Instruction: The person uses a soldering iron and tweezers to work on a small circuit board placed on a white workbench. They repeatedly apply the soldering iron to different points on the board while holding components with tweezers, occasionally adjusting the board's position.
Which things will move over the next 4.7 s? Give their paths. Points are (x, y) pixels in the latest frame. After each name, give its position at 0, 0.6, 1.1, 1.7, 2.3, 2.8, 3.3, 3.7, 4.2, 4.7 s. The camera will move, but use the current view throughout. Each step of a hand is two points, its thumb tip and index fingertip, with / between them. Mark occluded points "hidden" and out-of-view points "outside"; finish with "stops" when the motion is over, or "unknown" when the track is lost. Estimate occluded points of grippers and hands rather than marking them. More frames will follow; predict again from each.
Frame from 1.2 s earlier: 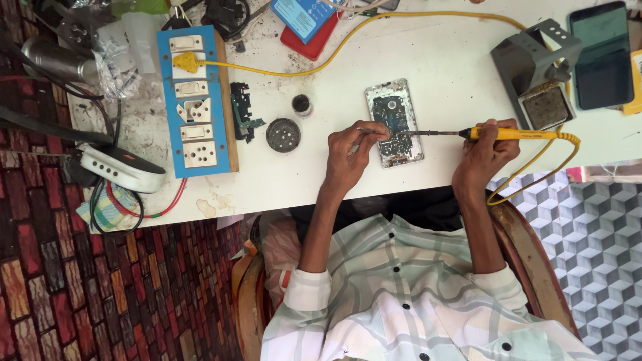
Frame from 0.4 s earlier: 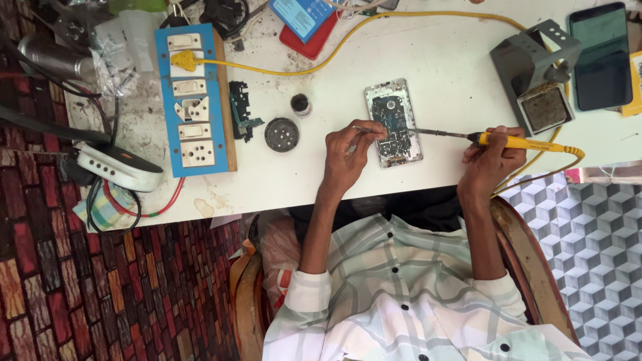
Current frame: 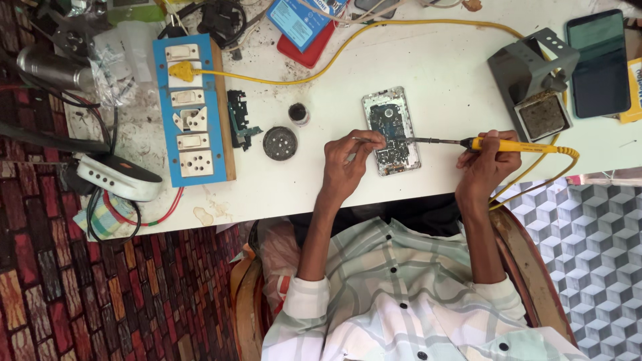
yellow soldering iron: (480, 144) (477, 145) (478, 146) (487, 154) (480, 156) (480, 154) (483, 157) (487, 151) (490, 142) (506, 153)
right hand: (495, 132)/(488, 142) (490, 133)/(484, 143) (493, 132)/(486, 144) (503, 142)/(495, 151) (494, 143)/(488, 152) (495, 143)/(489, 152) (494, 146)/(487, 152) (505, 150)/(497, 145) (508, 139)/(500, 141) (547, 153)/(520, 152)

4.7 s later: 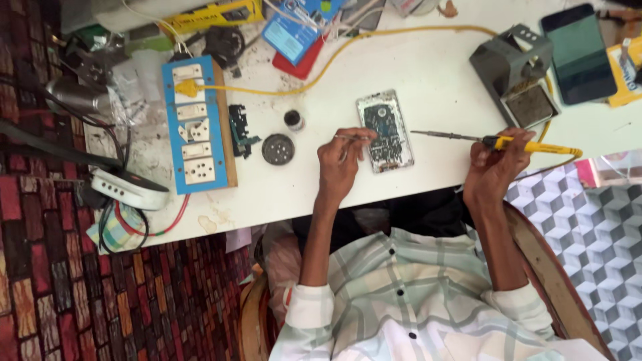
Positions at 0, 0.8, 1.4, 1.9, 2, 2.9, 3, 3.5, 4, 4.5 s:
yellow soldering iron: (494, 142) (492, 124) (488, 130) (488, 136) (489, 139) (487, 131) (482, 134) (477, 143) (472, 141) (472, 139)
right hand: (531, 137)/(507, 140) (510, 118)/(499, 119) (510, 118)/(498, 131) (512, 125)/(506, 133) (513, 125)/(507, 136) (509, 121)/(494, 125) (502, 126)/(490, 131) (493, 127)/(484, 142) (483, 125)/(475, 138) (482, 124)/(473, 138)

